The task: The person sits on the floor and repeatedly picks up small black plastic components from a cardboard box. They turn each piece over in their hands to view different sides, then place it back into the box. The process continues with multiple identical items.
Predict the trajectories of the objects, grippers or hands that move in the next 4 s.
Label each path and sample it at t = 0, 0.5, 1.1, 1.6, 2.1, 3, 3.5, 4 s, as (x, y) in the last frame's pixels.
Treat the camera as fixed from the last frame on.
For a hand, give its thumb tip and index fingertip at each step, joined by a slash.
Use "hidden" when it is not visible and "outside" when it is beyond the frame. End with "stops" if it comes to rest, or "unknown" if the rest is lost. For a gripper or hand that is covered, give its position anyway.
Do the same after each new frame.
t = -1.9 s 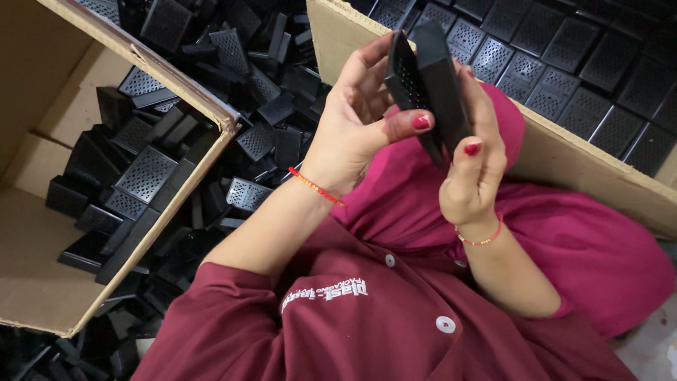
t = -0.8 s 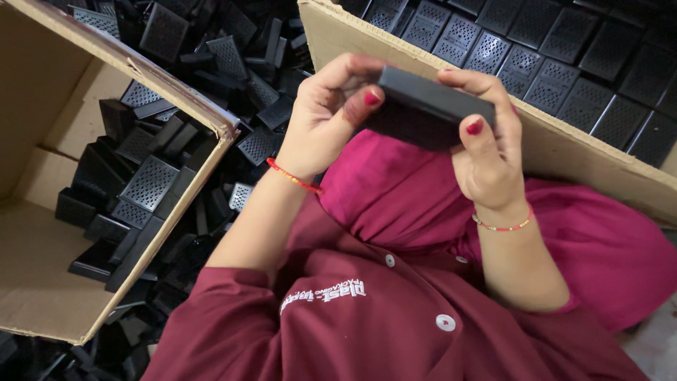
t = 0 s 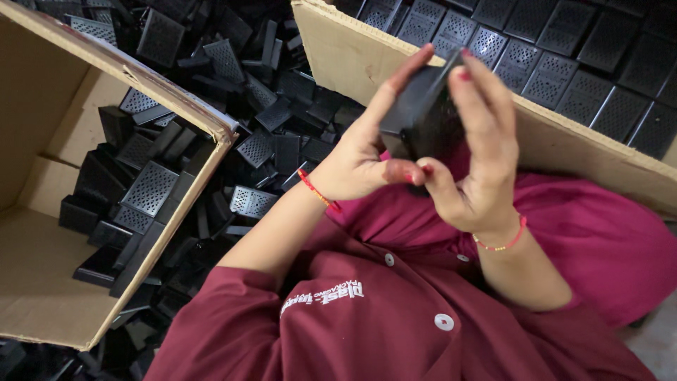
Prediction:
black perforated plastic case half: (407, 111) (395, 101) (405, 94) (326, 100) (302, 178) hidden hidden hidden
black perforated plastic cover: (436, 119) (483, 97) (438, 107) (500, 93) (492, 105) (506, 138) (483, 119) (461, 122)
black perforated plastic case half: hidden hidden hidden hidden hidden hidden (305, 103) (407, 90)
left hand: (423, 187)/(409, 61) (393, 139)/(395, 43) (423, 149)/(411, 57) (299, 80)/(340, 61) (303, 165)/(291, 157) (294, 46)/(275, 28) (285, 83)/(286, 72) (368, 74)/(412, 34)
right hand: (421, 156)/(469, 72) (459, 147)/(495, 52) (434, 147)/(449, 76) (527, 120)/(538, 63) (516, 142)/(510, 74) (539, 187)/(514, 100) (513, 160)/(490, 83) (426, 157)/(459, 102)

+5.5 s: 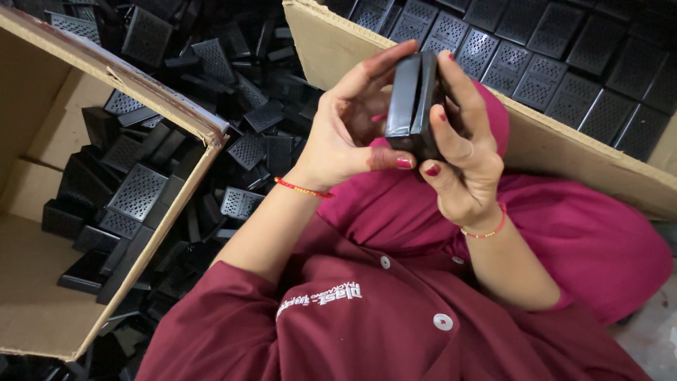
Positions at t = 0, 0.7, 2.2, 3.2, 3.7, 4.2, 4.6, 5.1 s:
black perforated plastic cover: (427, 104) (417, 126) hidden hidden hidden hidden hidden hidden
black perforated plastic case half: (403, 103) (396, 116) hidden hidden hidden hidden hidden hidden
black perforated plastic case half: hidden hidden hidden hidden hidden hidden (286, 55) (489, 82)
black perforated plastic cover: hidden hidden hidden hidden hidden hidden (284, 79) (485, 165)
left hand: (408, 167)/(405, 53) (401, 154)/(395, 61) (130, 115)/(87, 82) (319, 103)/(313, 86) (275, 43)/(254, 25) (285, 20)/(285, 8) (288, 83)/(280, 72) (437, 186)/(446, 163)
right hand: (425, 165)/(431, 116) (417, 194)/(422, 100) (364, 163)/(361, 135) (361, 173)/(354, 148) (375, 148)/(371, 111) (372, 150)/(373, 118) (382, 135)/(381, 94) (446, 165)/(447, 84)

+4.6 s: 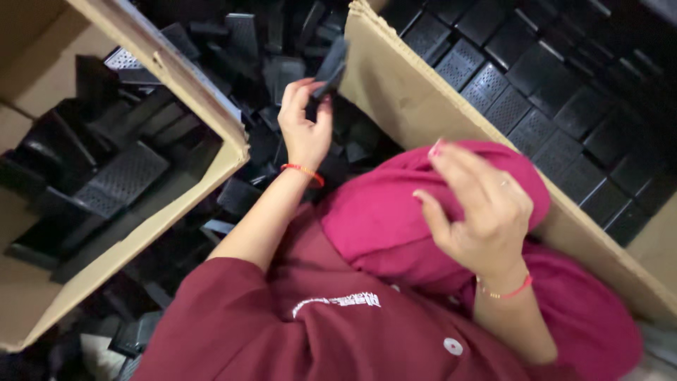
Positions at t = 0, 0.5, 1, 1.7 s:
black perforated plastic case half: (331, 67) (553, 189) (489, 164) (476, 217)
black perforated plastic cover: (322, 90) (522, 257) (533, 229) (502, 209)
left hand: (324, 95)/(320, 82) (470, 262)/(491, 249) (444, 178)/(453, 118) (462, 261)/(466, 161)
right hand: (421, 189)/(436, 155) (492, 253)/(500, 165) (541, 240)/(561, 168) (506, 269)/(527, 193)

